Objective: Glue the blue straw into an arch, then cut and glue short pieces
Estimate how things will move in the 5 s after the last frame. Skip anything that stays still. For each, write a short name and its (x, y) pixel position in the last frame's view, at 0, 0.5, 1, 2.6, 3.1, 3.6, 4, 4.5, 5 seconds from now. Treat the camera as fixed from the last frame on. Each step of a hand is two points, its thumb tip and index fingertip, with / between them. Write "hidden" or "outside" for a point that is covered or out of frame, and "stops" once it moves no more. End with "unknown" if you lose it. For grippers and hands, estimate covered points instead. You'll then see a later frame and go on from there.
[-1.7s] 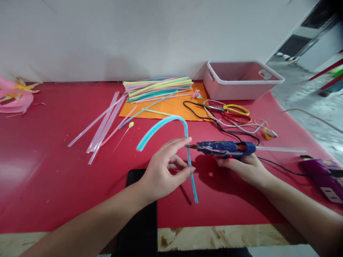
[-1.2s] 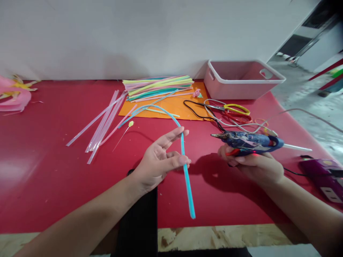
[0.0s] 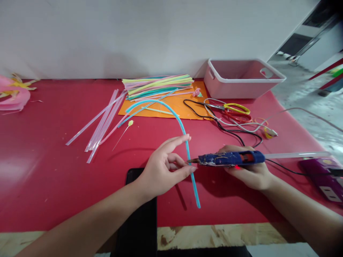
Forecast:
blue hot glue gun: (230, 158) (230, 158) (230, 157) hidden (242, 160) (234, 164) (233, 163) (233, 161) (236, 160)

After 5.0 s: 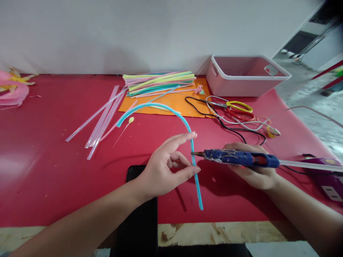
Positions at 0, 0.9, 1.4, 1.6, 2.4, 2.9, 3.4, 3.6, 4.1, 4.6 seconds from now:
bent blue straw: (182, 117) (181, 117) (182, 119) (183, 119) (184, 121) (184, 122) (185, 123) (186, 123) (182, 118) (183, 131)
blue hot glue gun: (238, 158) (235, 159) (234, 158) (234, 157) (234, 156) (235, 155) (236, 155) (237, 154) (257, 158) hidden
left hand: (200, 171)/(196, 135) (196, 166)/(192, 133) (196, 167)/(194, 135) (196, 166)/(194, 135) (196, 167)/(195, 136) (195, 167)/(196, 136) (196, 168)/(197, 137) (196, 169)/(197, 138) (198, 167)/(193, 133) (185, 153)/(187, 124)
right hand: (227, 162)/(222, 160) (226, 165)/(221, 159) (226, 162)/(221, 160) (226, 162)/(222, 160) (226, 161)/(221, 160) (228, 160)/(223, 159) (230, 161)/(224, 159) (229, 160)/(225, 158) (233, 159)/(233, 155) unknown

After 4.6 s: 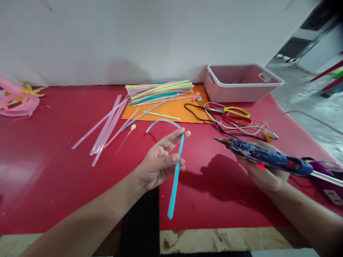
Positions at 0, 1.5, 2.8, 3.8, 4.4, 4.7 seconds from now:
bent blue straw: (182, 138) (181, 129) (183, 131) (179, 130) (182, 131) (183, 132)
blue hot glue gun: hidden (230, 164) (230, 158) (241, 156) (231, 161) (230, 158)
left hand: (184, 159)/(186, 131) (193, 169)/(190, 140) (195, 171)/(193, 142) (196, 170)/(188, 139) (197, 173)/(191, 141) (196, 173)/(192, 142)

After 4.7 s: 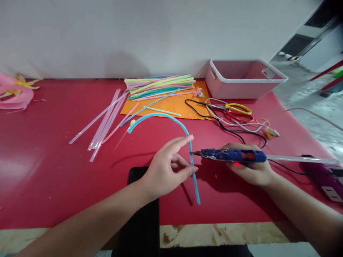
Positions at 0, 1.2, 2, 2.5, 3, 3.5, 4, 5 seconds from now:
bent blue straw: (184, 128) (167, 124) (167, 124) (173, 126) (177, 128) (179, 128) (179, 128) (182, 129)
blue hot glue gun: (232, 155) (217, 145) (217, 145) (215, 145) (244, 153) (228, 157) (225, 159) (226, 155)
left hand: (196, 169)/(193, 138) (186, 149)/(168, 123) (185, 150)/(170, 125) (187, 154)/(173, 127) (187, 158)/(182, 130) (186, 160)/(185, 132) (186, 161)/(186, 133) (190, 165)/(189, 137)

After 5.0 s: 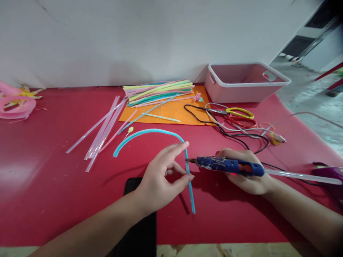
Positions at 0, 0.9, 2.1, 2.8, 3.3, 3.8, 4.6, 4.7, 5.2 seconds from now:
blue hot glue gun: (228, 166) (229, 163) (230, 171) (229, 165) (230, 165) (229, 174) (228, 166) (228, 165) (236, 169)
right hand: (224, 172)/(218, 169) (224, 169)/(217, 165) (224, 178)/(217, 171) (223, 169)/(217, 165) (222, 168)/(218, 164) (224, 182)/(216, 174) (221, 170)/(215, 166) (221, 169)/(216, 165) (225, 172)/(223, 172)

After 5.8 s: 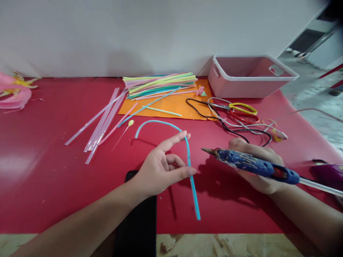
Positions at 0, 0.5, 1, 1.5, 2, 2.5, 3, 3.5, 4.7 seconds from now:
bent blue straw: (186, 138) (186, 133) (186, 133) (184, 132) (183, 132) (183, 132) (183, 131) (183, 132) (185, 135)
blue hot glue gun: (253, 165) (232, 164) (233, 164) (232, 166) (232, 169) (236, 170) (235, 169) (233, 166) (233, 162)
left hand: (195, 172)/(185, 132) (194, 179)/(194, 143) (193, 178)/(194, 143) (194, 177)/(192, 140) (194, 175)/(190, 140) (193, 174)/(190, 140) (194, 175)/(191, 139) (194, 174)/(191, 139) (194, 177)/(195, 143)
right hand: (235, 163)/(232, 164) (224, 166)/(218, 161) (224, 167)/(219, 161) (224, 171)/(218, 164) (225, 174)/(219, 169) (228, 176)/(220, 169) (228, 175)/(220, 170) (225, 170)/(220, 169) (223, 166)/(219, 164)

